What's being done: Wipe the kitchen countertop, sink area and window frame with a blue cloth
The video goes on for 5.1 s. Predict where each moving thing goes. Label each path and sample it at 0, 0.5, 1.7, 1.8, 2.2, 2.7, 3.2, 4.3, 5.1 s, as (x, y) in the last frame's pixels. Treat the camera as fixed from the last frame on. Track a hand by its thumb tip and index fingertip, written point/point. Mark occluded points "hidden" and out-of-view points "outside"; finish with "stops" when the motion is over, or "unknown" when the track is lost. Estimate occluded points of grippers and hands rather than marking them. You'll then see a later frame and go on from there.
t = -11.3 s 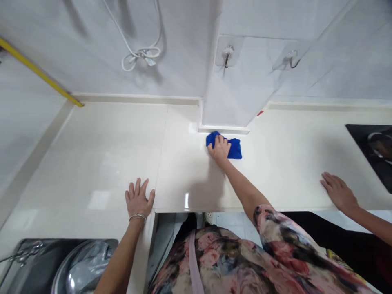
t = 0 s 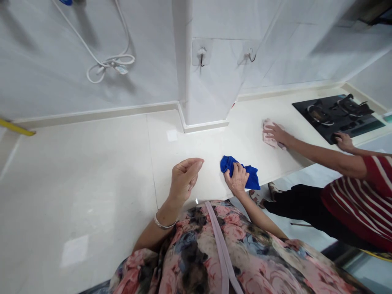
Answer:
blue cloth: (239, 171) (239, 172) (240, 170) (242, 163) (228, 148) (170, 143) (164, 123) (186, 177) (161, 136)
left hand: (203, 162)/(203, 164) (209, 164)/(206, 168) (158, 153)/(165, 157) (148, 155)/(147, 153) (133, 165)/(123, 159) stops
right hand: (229, 170)/(233, 163) (229, 170)/(233, 163) (230, 167)/(232, 160) (231, 161)/(233, 154) (217, 142)/(223, 137) (162, 152)/(158, 145) (149, 123)/(154, 117) (188, 188)/(180, 180) (163, 143)/(158, 133)

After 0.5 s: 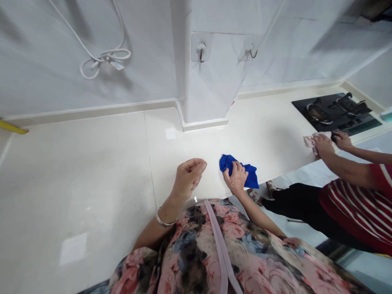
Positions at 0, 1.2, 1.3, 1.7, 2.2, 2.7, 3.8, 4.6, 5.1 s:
blue cloth: (238, 171) (239, 168) (241, 162) (228, 146) (168, 142) (162, 121) (185, 175) (160, 134) (163, 122)
left hand: (208, 164)/(205, 167) (157, 152)/(164, 156) (146, 154)/(146, 152) (131, 164)/(120, 158) (131, 165)/(120, 159) (132, 167)/(122, 161) stops
right hand: (228, 169)/(232, 162) (229, 166)/(231, 158) (230, 159)/(232, 153) (216, 141)/(223, 136) (161, 151)/(156, 143) (146, 121)/(151, 114) (187, 187)/(178, 179) (162, 142)/(157, 131) (163, 130)/(161, 119)

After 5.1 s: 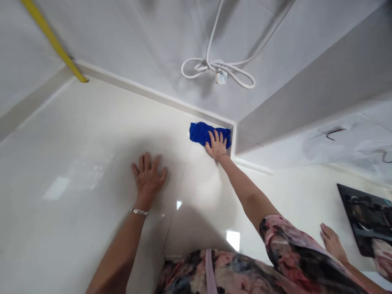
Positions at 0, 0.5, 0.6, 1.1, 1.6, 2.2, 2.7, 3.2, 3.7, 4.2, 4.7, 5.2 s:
blue cloth: (210, 136) (212, 188) (212, 192) (213, 193) (97, 204) (167, 175) (202, 134) (204, 129) (206, 177) (149, 225) outside (5, 215)
left hand: (164, 167)/(159, 155) (168, 160)/(159, 149) (183, 166)/(177, 154) (226, 207)/(229, 194) (129, 195)/(118, 180) (186, 188)/(190, 174) (219, 143)/(220, 135) (221, 137)/(221, 130) (224, 190)/(226, 179) (166, 233)/(167, 216) (7, 232)/outside (45, 189)/(15, 190)
right hand: (207, 143)/(209, 131) (206, 199)/(210, 183) (213, 205)/(214, 193) (254, 238)/(251, 227) (252, 238)/(250, 227) (251, 239)/(250, 229) (250, 240)/(249, 228) (250, 237)/(249, 226) (252, 236)/(250, 225) (252, 240)/(253, 228) stops

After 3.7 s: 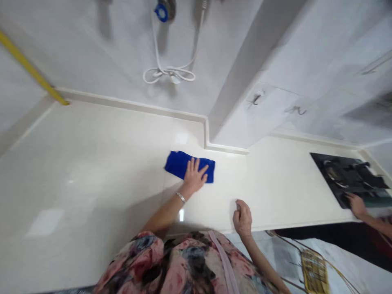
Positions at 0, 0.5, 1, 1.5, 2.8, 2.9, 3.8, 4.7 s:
blue cloth: (190, 167) (141, 216) outside (7, 225) (176, 166) (185, 178) (125, 255) (190, 203)
left hand: (207, 175)/(208, 166) (158, 220)/(157, 205) (10, 240)/outside (42, 198)/(14, 203) (193, 171)/(190, 160) (203, 183)/(199, 171) (143, 250)/(133, 235) (207, 207)/(201, 192)
right hand: (240, 211)/(236, 202) (241, 215)/(240, 204) (241, 215)/(240, 205) (240, 215)/(239, 206) (240, 213)/(237, 203) (240, 213)/(237, 204) (239, 213)/(235, 205) (247, 213)/(242, 207)

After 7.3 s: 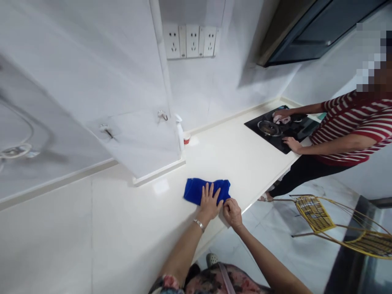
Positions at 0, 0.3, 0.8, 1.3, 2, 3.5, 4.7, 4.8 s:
blue cloth: (207, 192) (195, 218) (152, 222) (206, 190) (232, 159) (206, 170) (207, 192) (207, 192)
left hand: (222, 201)/(220, 188) (206, 231)/(209, 215) (164, 230)/(166, 216) (217, 196)/(219, 186) (167, 185)/(156, 182) (168, 187)/(158, 183) (170, 191)/(161, 185) (170, 191)/(161, 185)
right hand: (228, 205)/(225, 208) (228, 205)/(225, 202) (227, 205)/(224, 200) (220, 191)/(216, 182) (231, 165)/(229, 157) (204, 180)/(198, 170) (206, 205)/(198, 192) (205, 205)/(198, 192)

